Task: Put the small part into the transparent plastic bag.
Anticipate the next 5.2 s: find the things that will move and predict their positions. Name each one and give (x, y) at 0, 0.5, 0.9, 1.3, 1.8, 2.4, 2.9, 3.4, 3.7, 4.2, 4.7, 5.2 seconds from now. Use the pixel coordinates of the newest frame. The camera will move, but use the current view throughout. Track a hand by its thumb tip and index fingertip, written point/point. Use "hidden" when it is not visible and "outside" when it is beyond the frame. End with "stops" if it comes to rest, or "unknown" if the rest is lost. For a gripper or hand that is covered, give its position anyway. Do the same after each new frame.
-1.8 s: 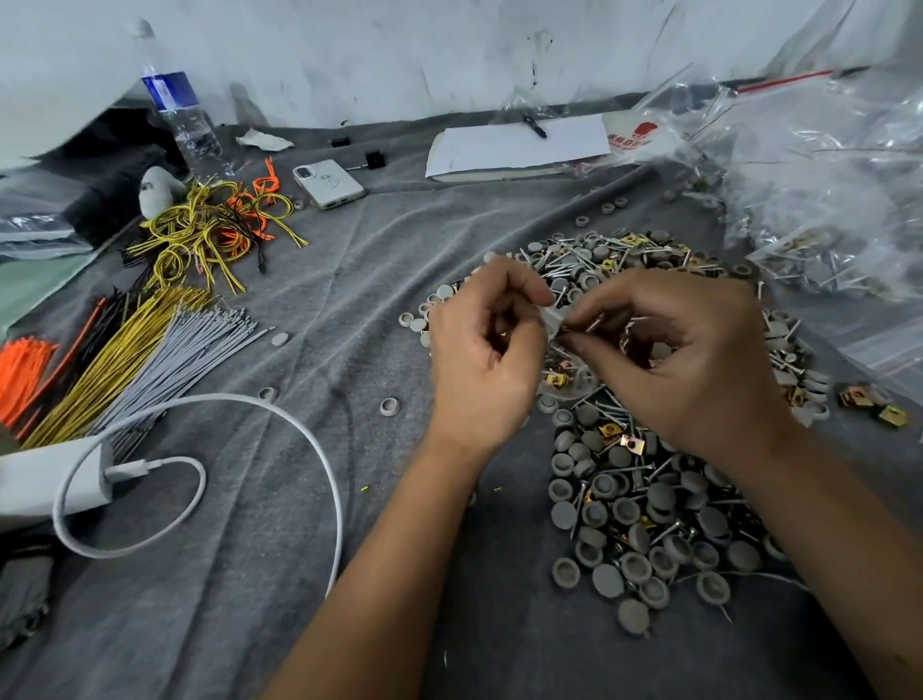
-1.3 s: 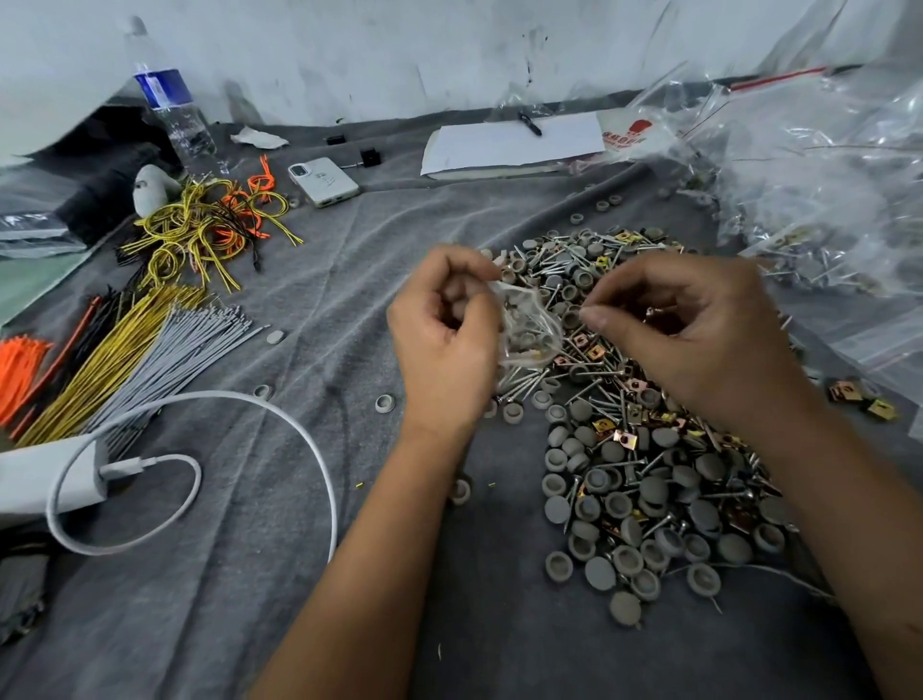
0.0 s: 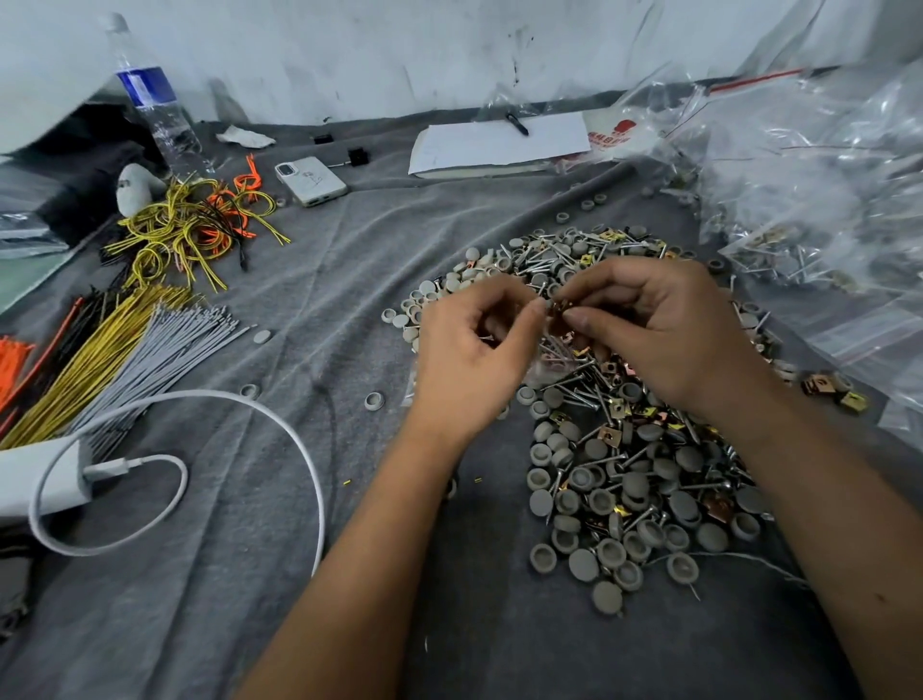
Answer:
clear zip bag with red stripe: (551, 354) (553, 360) (533, 344) (549, 339) (527, 323) (537, 333) (537, 335) (518, 321) (520, 323) (543, 344) (550, 340) (537, 332)
small copper square clip: (558, 307) (558, 311) (527, 295) hidden hidden hidden hidden hidden hidden hidden hidden hidden
left hand: (533, 304)/(540, 316) (536, 309)/(540, 331) (508, 289)/(513, 313) (527, 295)/(531, 311) (484, 285)/(503, 284) (506, 309)/(512, 292) (501, 297)/(506, 303) (473, 286)/(484, 292) (477, 283)/(487, 289) (515, 298)/(517, 304) (514, 293)/(515, 305) (511, 285)/(517, 286)
right hand: (569, 317)/(557, 300) (559, 325)/(552, 298) (579, 303)/(568, 279) (568, 303)/(569, 296) (563, 310)/(584, 299) (556, 327)/(559, 308) (563, 316)/(558, 292) (546, 422)/(556, 409) (545, 429)/(555, 415) (553, 332)/(559, 321) (566, 304)/(554, 290) (564, 320)/(554, 302)

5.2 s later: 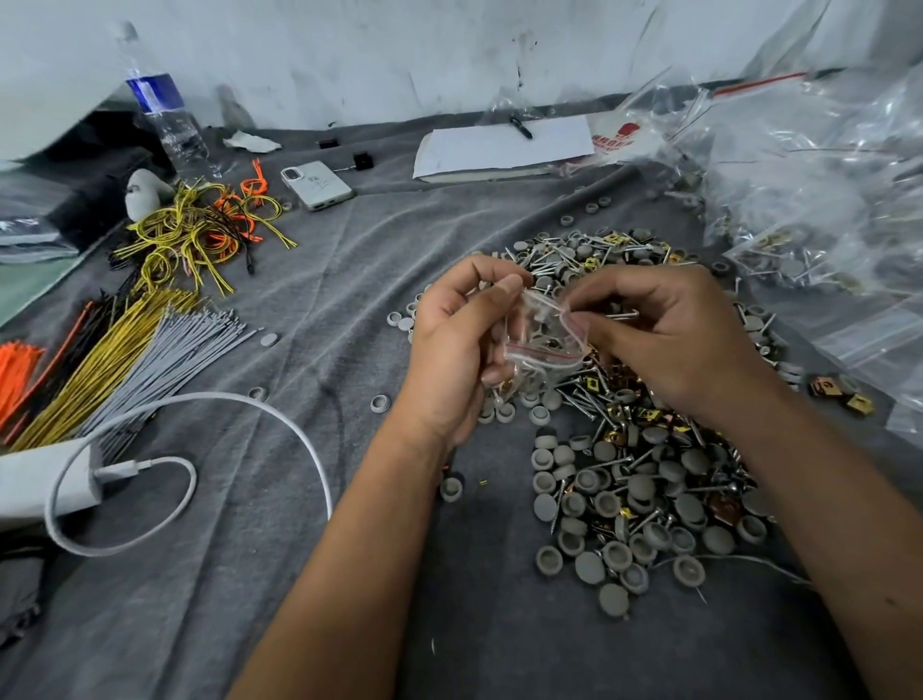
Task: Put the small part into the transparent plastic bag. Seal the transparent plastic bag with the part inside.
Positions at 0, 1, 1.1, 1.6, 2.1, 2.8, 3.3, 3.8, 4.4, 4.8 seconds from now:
clear zip bag with red stripe: (542, 335) (578, 306) (582, 296) (623, 308) (570, 299) (532, 300) (543, 311) (566, 326) (567, 344) (566, 350)
left hand: (516, 288)/(523, 290) (603, 373)/(573, 304) (582, 357)/(574, 319) (582, 344)/(599, 351) (535, 296)/(552, 307) (466, 266)/(495, 273) (477, 269)/(499, 285) (501, 276)/(520, 291) (540, 298)/(548, 296) (548, 303)/(553, 304)
right hand: (569, 323)/(559, 306) (630, 250)/(641, 247) (646, 239)/(661, 234) (678, 224)/(707, 204) (609, 270)/(593, 295) (580, 295)/(571, 319) (590, 275)/(580, 304) (617, 252)/(602, 278) (596, 268)/(586, 286) (589, 273)/(580, 292)

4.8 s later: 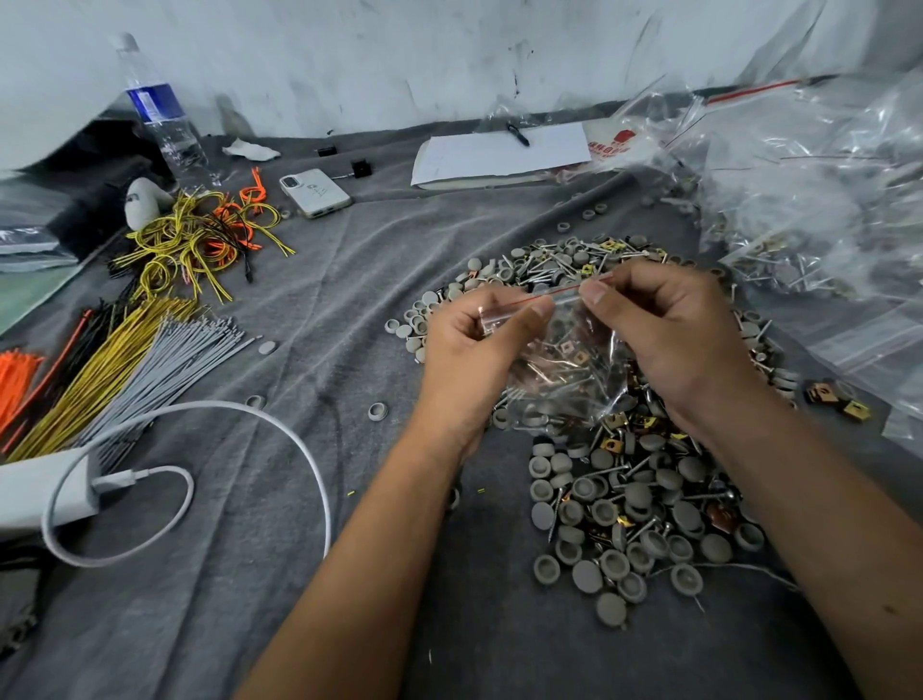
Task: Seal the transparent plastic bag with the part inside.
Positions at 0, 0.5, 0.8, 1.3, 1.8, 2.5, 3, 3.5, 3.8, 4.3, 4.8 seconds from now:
clear zip bag with red stripe: (562, 358) (565, 363) (563, 369) (561, 357) (561, 348) (586, 315) (609, 305) (578, 306) (578, 279) (784, 232) (835, 221)
clear zip bag with red stripe: hidden hidden hidden hidden hidden (877, 343) (877, 343) (877, 343) (877, 343) (862, 342) (851, 341)
left hand: (544, 311)/(548, 312) (548, 318)/(550, 320) (549, 328)/(551, 327) (532, 316)/(531, 322) (518, 306)/(527, 317) (595, 381)/(590, 359) (579, 366)/(572, 359) (532, 314)/(555, 323) (556, 290)/(563, 261) (743, 206)/(768, 192) (805, 192)/(839, 190)
right hand: (584, 281)/(576, 300) (567, 298)/(557, 301) (559, 308)/(552, 314) (586, 289)/(585, 298) (605, 270)/(597, 291) (645, 243)/(634, 256) (665, 236)/(654, 244) (600, 278)/(589, 302) (617, 265)/(609, 291) (826, 287)/(889, 296) (848, 314)/(897, 331)

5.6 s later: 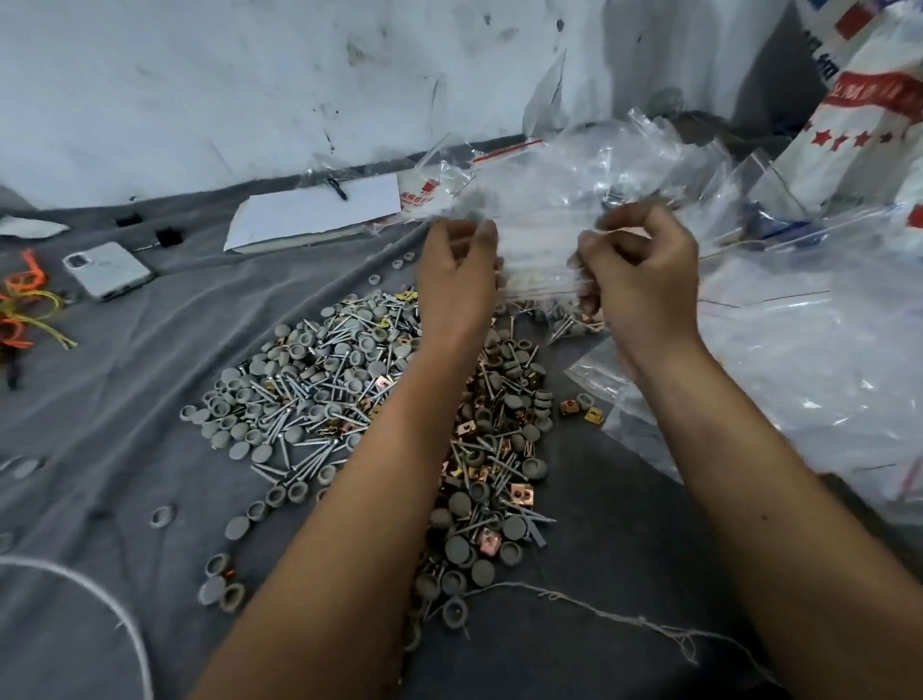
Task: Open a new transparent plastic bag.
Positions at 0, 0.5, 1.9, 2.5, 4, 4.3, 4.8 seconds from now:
clear zip bag with red stripe: (539, 260) (257, 367) (320, 374) (329, 374) (307, 364) (133, 364) (218, 406)
left hand: (485, 225)/(482, 234) (207, 356)/(182, 365) (330, 369)/(347, 387) (304, 370)/(308, 392) (278, 381)/(268, 389) (136, 368)/(128, 379) (216, 410)/(212, 386)
right hand: (587, 237)/(597, 229) (320, 367)/(322, 358) (320, 390)/(357, 398) (371, 347)/(384, 368) (364, 363)/(373, 362) (299, 445)/(308, 422) (283, 507)/(272, 486)

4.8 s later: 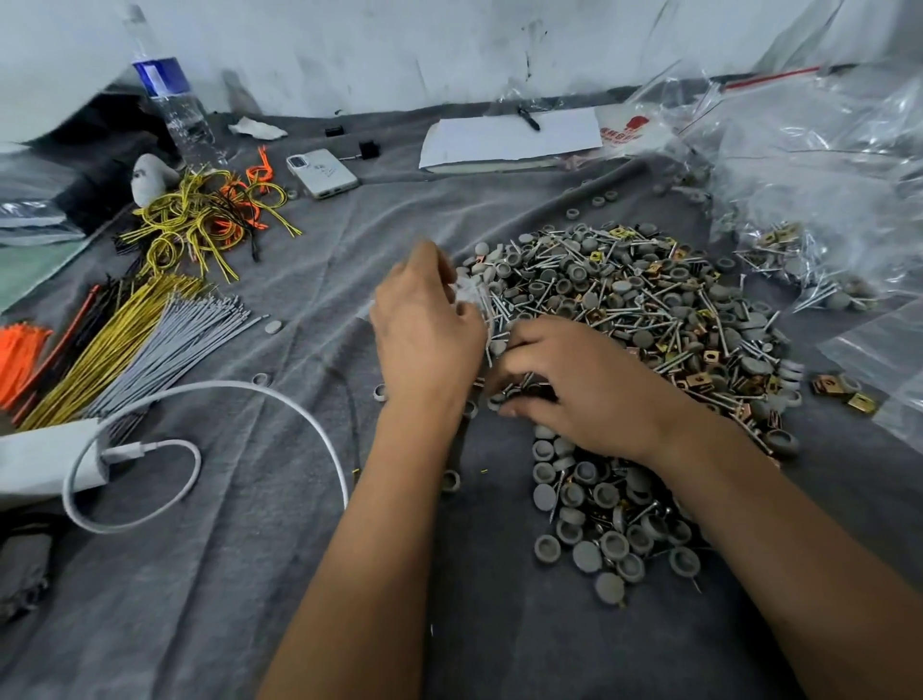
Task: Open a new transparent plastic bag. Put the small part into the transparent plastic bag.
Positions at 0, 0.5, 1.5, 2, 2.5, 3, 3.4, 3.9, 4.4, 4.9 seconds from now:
clear zip bag with red stripe: (467, 296) (523, 325) (531, 314) (448, 235) (526, 338) (526, 327) (510, 317) (522, 327) (525, 327) (536, 342)
round gray plastic cap: (495, 404) (547, 308) hidden hidden hidden hidden hidden hidden hidden hidden
round gray plastic cap: hidden hidden hidden hidden hidden hidden hidden (549, 396) (540, 384) (543, 333)
left hand: (448, 304)/(449, 280) (507, 299)/(503, 311) (514, 286)/(509, 300) (443, 248)/(436, 264) (525, 301)/(519, 313) (512, 294)/(504, 309) (497, 286)/(492, 299) (507, 294)/(502, 308) (510, 295)/(504, 309) (536, 302)/(527, 316)
right hand: (494, 410)/(485, 388) (549, 321)/(548, 295) (555, 305)/(564, 282) (520, 396)/(530, 384) (544, 338)/(531, 317) (557, 321)/(557, 305) (531, 423)/(545, 397) (538, 377)/(553, 378) (537, 376)/(542, 377) (548, 324)/(546, 324)

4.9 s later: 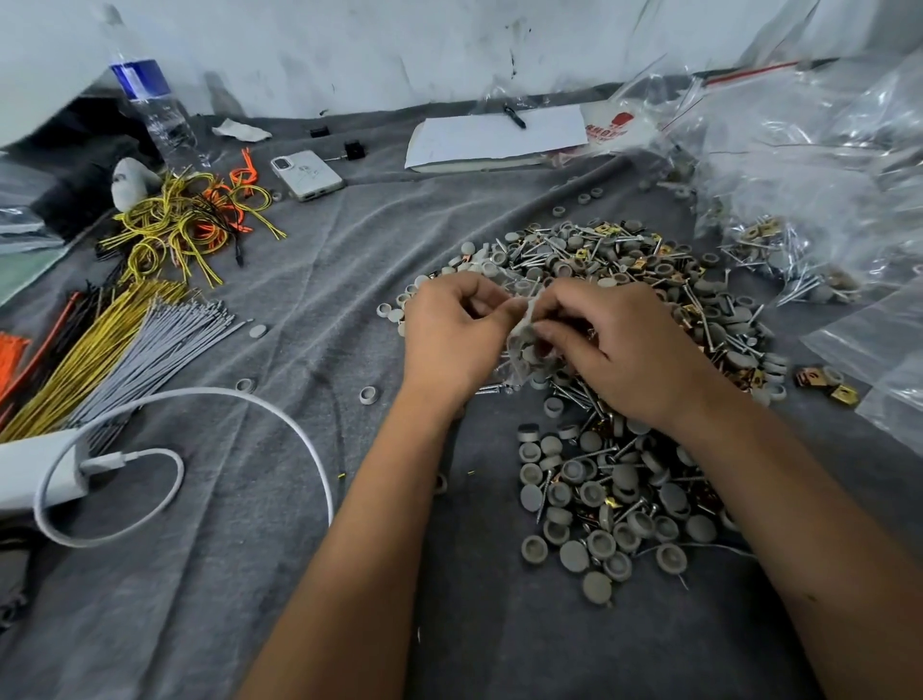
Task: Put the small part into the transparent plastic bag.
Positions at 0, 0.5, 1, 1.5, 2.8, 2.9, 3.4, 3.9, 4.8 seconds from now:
clear zip bag with red stripe: (522, 341) (514, 323) (514, 325) (529, 339) (526, 335) (527, 335) (523, 343) (501, 301) (482, 299)
round gray plastic cap: hidden (553, 406) (551, 399) (541, 330) hidden hidden hidden hidden hidden
left hand: (522, 301)/(512, 315) (497, 292)/(491, 307) (498, 293)/(492, 308) (518, 297)/(510, 312) (508, 297)/(501, 313) (511, 299)/(505, 314) (513, 297)/(503, 324) (473, 261)/(468, 304) (446, 271)/(441, 304)
right hand: (533, 323)/(531, 323) (555, 301)/(554, 286) (544, 409)/(537, 391) (541, 332)/(544, 313) (557, 342)/(554, 327) (560, 329)/(557, 314) (537, 345)/(536, 322) (538, 316)/(540, 304) (502, 380)/(506, 373)

